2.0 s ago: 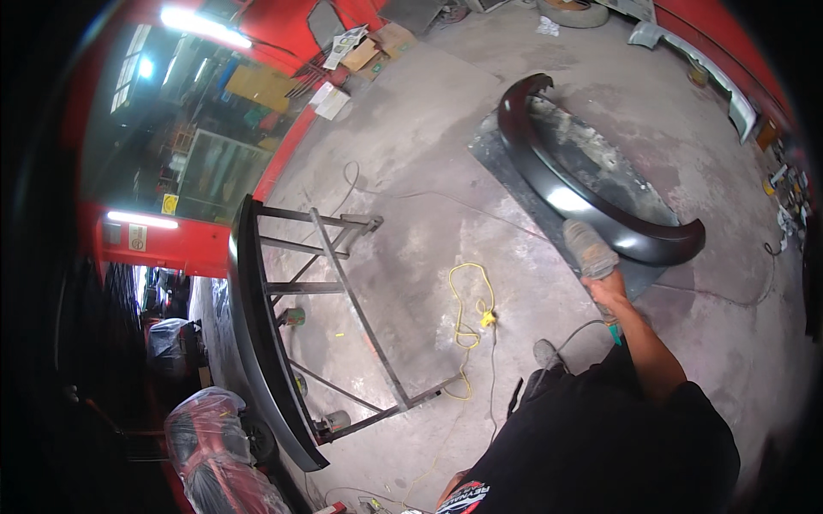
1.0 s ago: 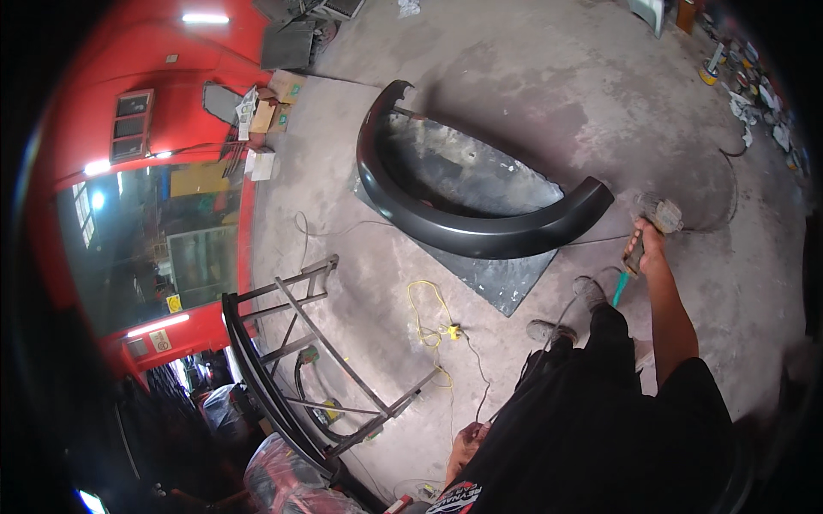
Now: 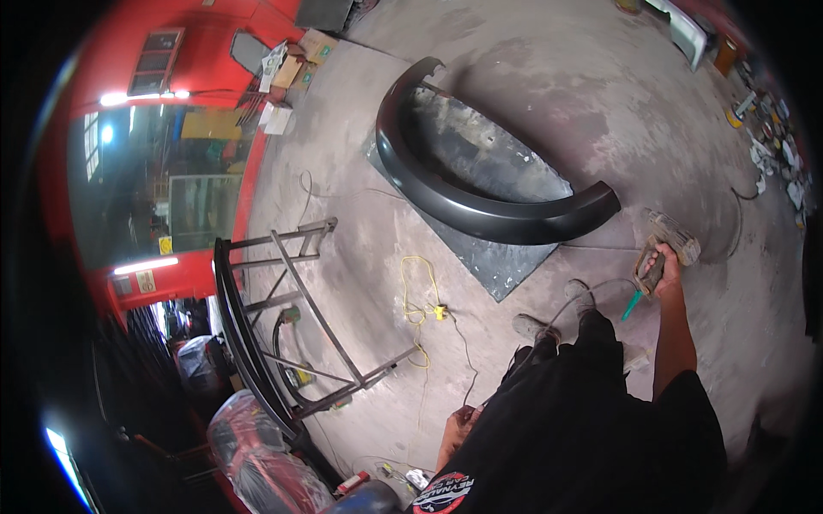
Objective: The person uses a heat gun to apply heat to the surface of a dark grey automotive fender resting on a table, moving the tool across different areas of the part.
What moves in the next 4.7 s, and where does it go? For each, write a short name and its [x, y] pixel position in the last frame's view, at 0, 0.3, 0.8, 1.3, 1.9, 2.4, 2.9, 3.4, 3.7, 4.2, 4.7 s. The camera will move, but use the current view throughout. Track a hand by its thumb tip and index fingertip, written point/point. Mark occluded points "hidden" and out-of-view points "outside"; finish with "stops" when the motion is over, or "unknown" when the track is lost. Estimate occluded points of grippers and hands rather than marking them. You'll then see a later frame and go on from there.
dusty heat gun: [670, 242] [646, 250] [556, 262] [678, 235] [493, 211] [653, 211] [560, 223] [485, 220] [594, 216] [608, 215] [582, 203]
black power cord: [467, 396] [465, 404] [466, 408] [470, 396] [479, 416] [479, 403] [479, 412] [495, 417] [503, 419] [548, 467] [715, 434]
left hand: [481, 408]/[478, 417] [482, 412]/[478, 420] [487, 413]/[485, 420] [493, 399]/[490, 407] [506, 411]/[508, 419] [508, 400]/[505, 410] [508, 402]/[506, 411] [523, 404]/[526, 412] [533, 405]/[533, 413] [563, 459]/[562, 467] [725, 436]/[734, 440]
right hand: [657, 243]/[659, 250] [633, 261]/[635, 266] [561, 289]/[563, 275] [654, 233]/[657, 243] [499, 242]/[499, 236] [635, 222]/[640, 228] [556, 249]/[561, 248] [494, 246]/[498, 247] [597, 238]/[602, 240] [610, 236]/[619, 240] [602, 227]/[606, 223]

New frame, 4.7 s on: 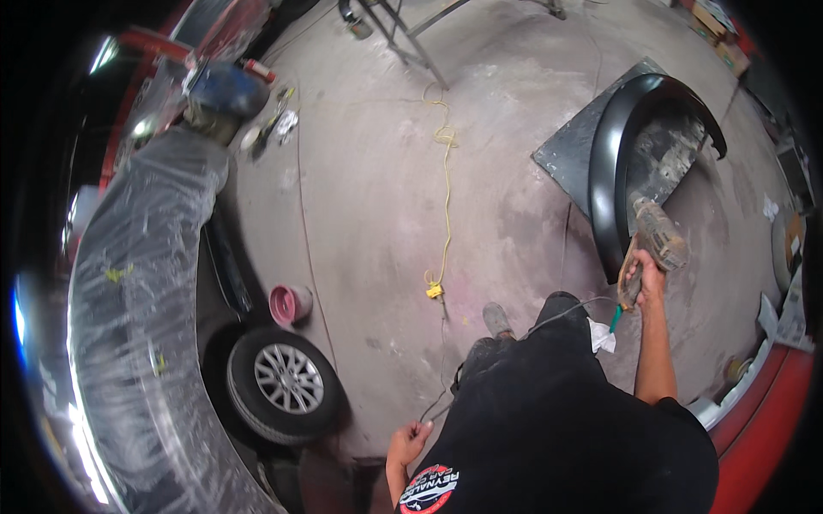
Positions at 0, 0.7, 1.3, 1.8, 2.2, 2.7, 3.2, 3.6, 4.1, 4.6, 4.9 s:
dusty heat gun: [656, 235] [704, 210] [690, 292] [675, 162] [705, 125] [745, 178] [729, 130] [693, 105] [658, 179] [664, 225] [658, 137]
black power cord: [430, 411] [582, 411] [646, 430] [668, 398] [711, 318] [688, 283] [698, 286] [708, 312] [696, 305] [693, 310] [696, 292]
left hand: [430, 425]/[423, 438] [583, 421]/[576, 432] [663, 427]/[657, 437] [695, 346]/[693, 354] [707, 273]/[707, 286] [704, 264]/[701, 278] [710, 259]/[710, 272] [711, 273]/[713, 284] [711, 306]/[715, 314] [709, 306]/[712, 316] [708, 291]/[713, 302]
right hand: [637, 251]/[638, 255] [698, 224]/[695, 229] [700, 309]/[699, 306] [684, 180]/[677, 171] [707, 135]/[707, 134] [737, 175]/[739, 180] [725, 130]/[724, 134] [692, 111]/[691, 117] [669, 195]/[669, 198] [680, 235]/[677, 235] [668, 154]/[665, 155]

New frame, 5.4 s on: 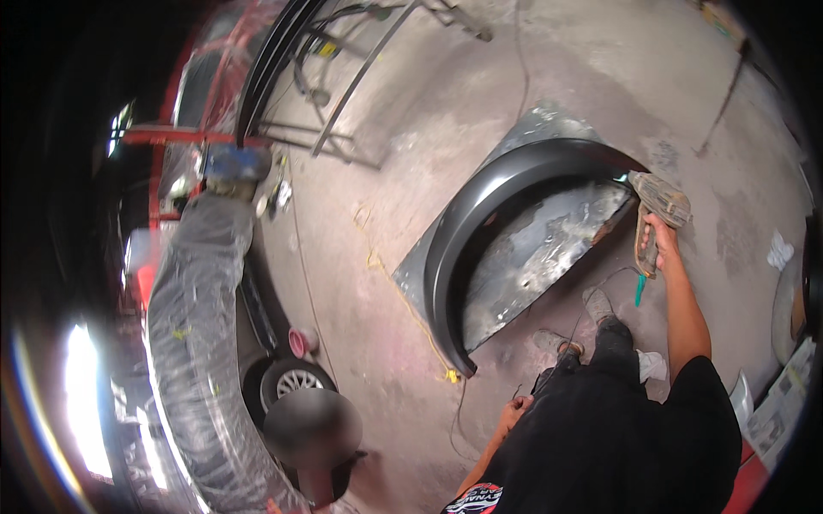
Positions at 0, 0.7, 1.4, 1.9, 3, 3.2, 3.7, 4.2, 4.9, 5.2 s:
dusty heat gun: [660, 202] [688, 204] [454, 216] [431, 351] [634, 183] [695, 219] [703, 229] [574, 148] [426, 260] [428, 339]
black power cord: [459, 430] [471, 416] [542, 396] [523, 428] [455, 439] [462, 438] [464, 433] [460, 446] [540, 410] [524, 429]
left hand: [530, 396]/[532, 406] [532, 390]/[531, 397] [538, 413]/[547, 421] [546, 429]/[554, 435] [538, 400]/[542, 406] [540, 396]/[541, 402] [541, 390]/[541, 397] [543, 405]/[548, 413] [540, 422]/[550, 429] [544, 431]/[555, 434]
right hand: [647, 216]/[647, 220] [672, 204]/[673, 212] [456, 241]/[463, 240] [442, 365]/[445, 359] [622, 200]/[624, 204] [682, 220]/[682, 227] [690, 222]/[690, 230] [560, 165]/[565, 171] [434, 283]/[440, 280] [437, 356]/[442, 353]

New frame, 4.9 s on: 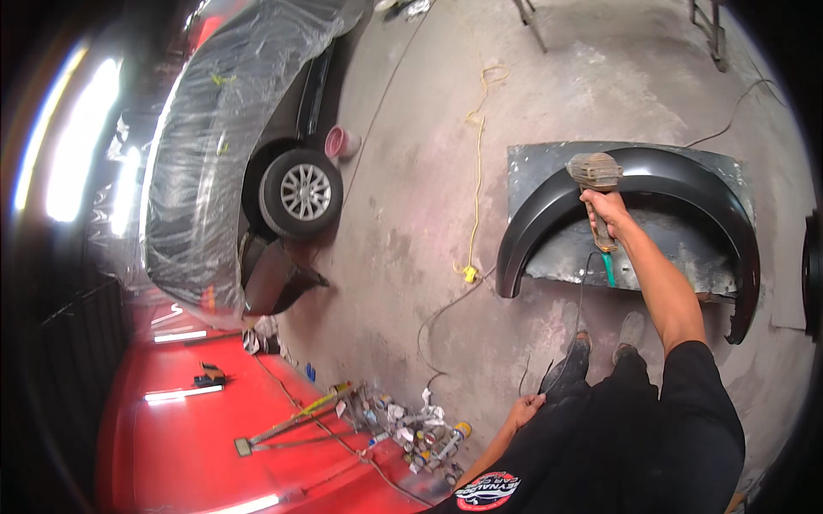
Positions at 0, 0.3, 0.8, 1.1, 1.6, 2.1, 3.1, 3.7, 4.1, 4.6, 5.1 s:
dusty heat gun: [595, 173] [517, 237] [531, 241] [665, 184] [775, 336] [739, 403] [748, 231] [731, 412] [770, 305] [646, 171] [528, 218]
black power cord: [550, 383] [520, 386] [521, 379] [531, 369] [499, 352] [637, 364] [636, 319] [644, 358] [483, 352] [536, 362] [509, 380]
left hand: [544, 395]/[543, 406] [536, 403]/[540, 412] [533, 400]/[534, 409] [539, 387]/[538, 395] [571, 371]/[565, 376] [587, 359]/[578, 362] [588, 345]/[579, 348] [586, 355]/[577, 357] [564, 372]/[559, 376] [532, 379]/[530, 387] [521, 395]/[525, 403]
right hand: [584, 198]/[591, 201] [514, 261]/[519, 261] [531, 268]/[534, 267] [647, 203]/[652, 208] [765, 330]/[763, 333] [737, 390]/[734, 391] [733, 247]/[733, 253] [734, 395]/[729, 397] [759, 295]/[755, 304] [632, 195]/[637, 200] [528, 243]/[534, 244]

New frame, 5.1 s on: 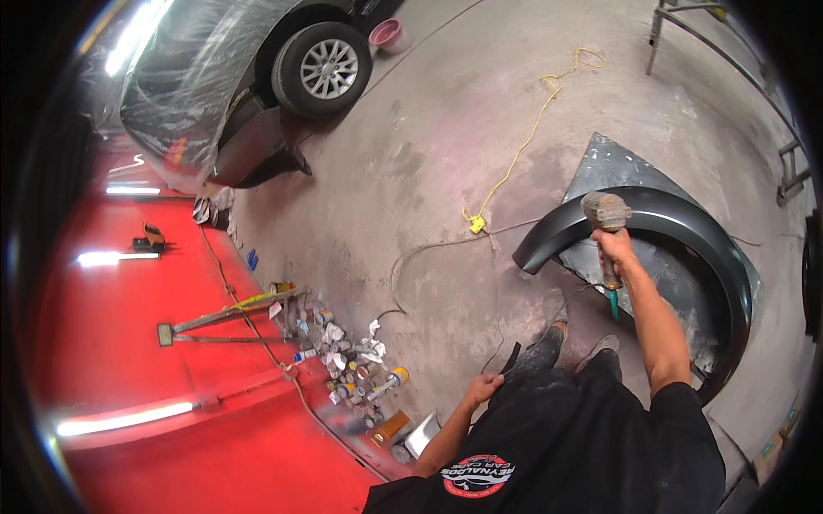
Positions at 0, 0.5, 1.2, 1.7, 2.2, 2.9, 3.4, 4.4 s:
dusty heat gun: [606, 213] [516, 265] [750, 302] [706, 447] [689, 433] [660, 276] [542, 323] [678, 454]
black power cord: [494, 356] [487, 363] [569, 336] [600, 371] [596, 359] [511, 349] [505, 349] [606, 369]
left hand: [502, 377]/[500, 385] [494, 384]/[493, 393] [539, 354]/[530, 360] [577, 361]/[566, 363] [572, 356]/[561, 358] [507, 368]/[500, 377] [507, 368]/[501, 376] [587, 359]/[572, 355]
right hand: [594, 237]/[598, 241] [524, 284]/[530, 282] [735, 302]/[734, 304] [706, 436]/[701, 438] [691, 423]/[685, 422] [644, 290]/[641, 290] [551, 339]/[553, 326] [686, 452]/[680, 453]

